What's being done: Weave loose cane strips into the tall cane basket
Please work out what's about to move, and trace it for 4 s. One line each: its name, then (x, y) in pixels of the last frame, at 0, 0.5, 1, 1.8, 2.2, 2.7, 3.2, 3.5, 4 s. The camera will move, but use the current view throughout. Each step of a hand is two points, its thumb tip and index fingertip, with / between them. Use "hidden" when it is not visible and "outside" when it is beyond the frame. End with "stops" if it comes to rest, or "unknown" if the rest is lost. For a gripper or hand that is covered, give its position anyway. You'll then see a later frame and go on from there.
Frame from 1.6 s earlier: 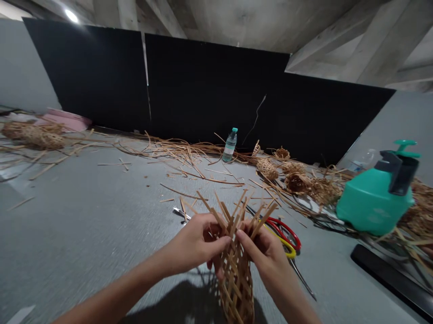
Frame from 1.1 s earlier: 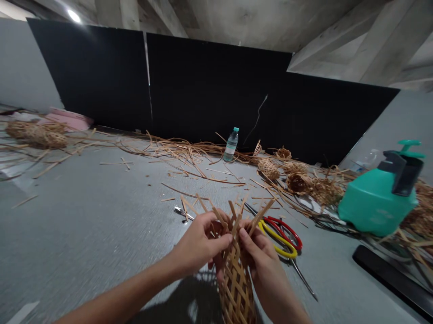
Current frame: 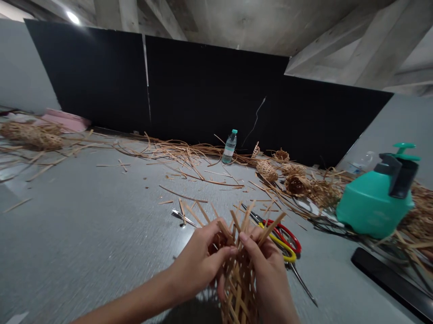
tall woven cane basket: (237, 286) (239, 288) (236, 288) (233, 249) (226, 262) (230, 263) (224, 254) stops
left hand: (239, 248)/(234, 249) (240, 247)/(231, 235) (237, 238)/(229, 222) (231, 235)/(217, 209) (243, 275)/(230, 231) (244, 279)/(234, 235) (243, 259)/(223, 223) (245, 260)/(222, 226) (246, 255)/(222, 223)
right hand: (238, 234)/(244, 245) (234, 244)/(250, 251) (238, 248)/(240, 242) (251, 232)/(261, 229) (247, 233)/(249, 234) (251, 230)/(254, 237) (236, 246)/(239, 235) (232, 243)/(233, 238) (230, 242)/(232, 238)

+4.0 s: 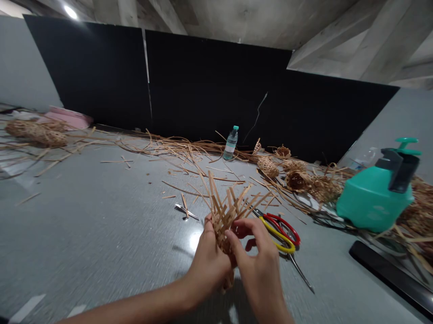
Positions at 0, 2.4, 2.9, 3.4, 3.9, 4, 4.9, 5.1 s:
tall woven cane basket: (225, 245) (223, 239) (225, 245) (225, 248) (223, 248) (223, 249) (224, 255) (222, 256)
left hand: (247, 244)/(224, 216) (234, 238)/(240, 226) (229, 224)/(232, 212) unknown
right hand: (231, 232)/(233, 229) (232, 226)/(228, 225) (238, 225)/(238, 218) (239, 220)/(238, 224) (238, 224)/(237, 227) (238, 226)/(235, 226) (236, 231)/(232, 232) (236, 231)/(232, 233)

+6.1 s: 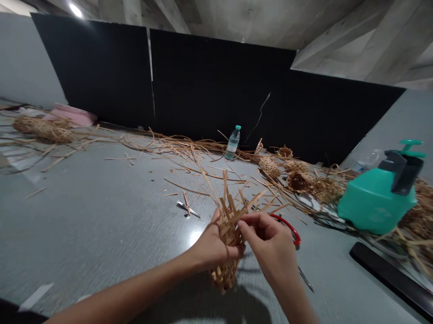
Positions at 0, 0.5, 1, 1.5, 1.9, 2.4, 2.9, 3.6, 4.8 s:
tall woven cane basket: (228, 251) (225, 254) (226, 251) (225, 253) (222, 257) (220, 258) (226, 253) stops
left hand: (246, 252)/(237, 223) (237, 219)/(240, 220) (235, 223)/(217, 198) (237, 225)/(235, 220) (230, 229)/(230, 227) (227, 225)/(226, 221) (236, 229)/(238, 223) (237, 227)/(235, 231) (235, 224)/(228, 228)
right hand: (239, 221)/(239, 224) (238, 223)/(236, 223) (242, 221)/(242, 226) (238, 225)/(236, 227) (237, 228)/(237, 232) (236, 226)/(236, 233) (241, 220)/(244, 228) (239, 223)/(242, 231) (249, 221)/(244, 225)

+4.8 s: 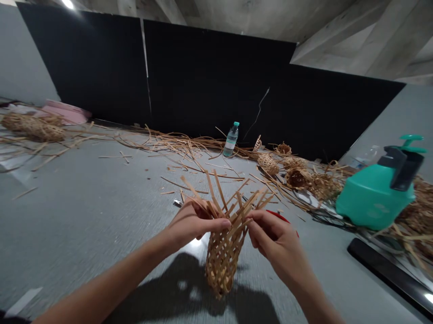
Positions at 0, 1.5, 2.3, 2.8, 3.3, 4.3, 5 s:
left hand: (232, 224)/(225, 228) (233, 225)/(228, 233) (235, 223)/(229, 228) (235, 223)/(233, 229) (238, 231)/(232, 241) (227, 212)/(228, 219) (228, 215)/(220, 223)
right hand: (246, 221)/(241, 225) (246, 208)/(235, 207) (245, 218)/(237, 217) (244, 224)/(233, 209) (249, 229)/(241, 220) (260, 225)/(258, 221) (243, 234)/(251, 233)

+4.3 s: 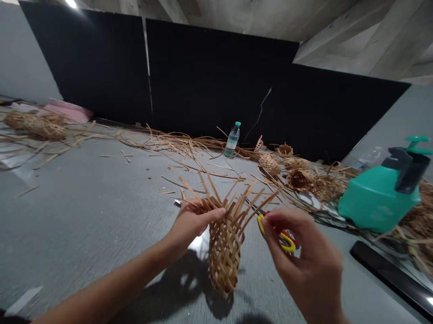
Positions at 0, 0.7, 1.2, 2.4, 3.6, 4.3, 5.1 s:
tall woven cane basket: (225, 249) (228, 248) (230, 250) (229, 247) (230, 244) (229, 244) (234, 237)
left hand: (229, 213)/(229, 220) (229, 216)/(221, 223) (234, 224)/(232, 225) (229, 218)/(224, 228) (225, 210)/(212, 198) (247, 247)/(232, 224) (236, 258)/(232, 237)
right hand: (262, 226)/(260, 223) (245, 235)/(253, 235) (246, 197)/(238, 197) (234, 241)/(236, 234) (242, 233)/(243, 235) (241, 237)/(239, 239) (267, 213)/(264, 207)

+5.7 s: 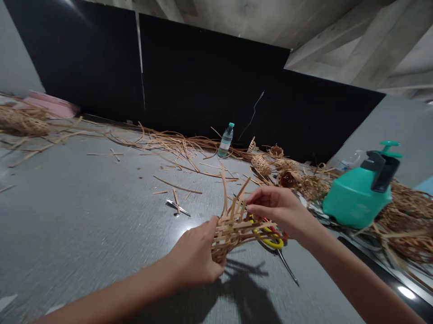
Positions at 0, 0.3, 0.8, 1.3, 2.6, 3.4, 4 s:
tall woven cane basket: (226, 238) (222, 230) (215, 249) (217, 254) (213, 283) (211, 281) (213, 275)
left hand: (222, 259)/(225, 240) (230, 260)/(221, 230) (235, 249)/(228, 236) (235, 248)/(232, 241) (223, 246)/(223, 227) (227, 238)/(223, 218) (219, 212)/(214, 215)
right hand: (246, 208)/(247, 207) (241, 200)/(242, 198) (284, 191)/(286, 190) (242, 219)/(245, 215) (228, 249)/(227, 246) (220, 250)/(225, 240) (229, 234)/(233, 226)

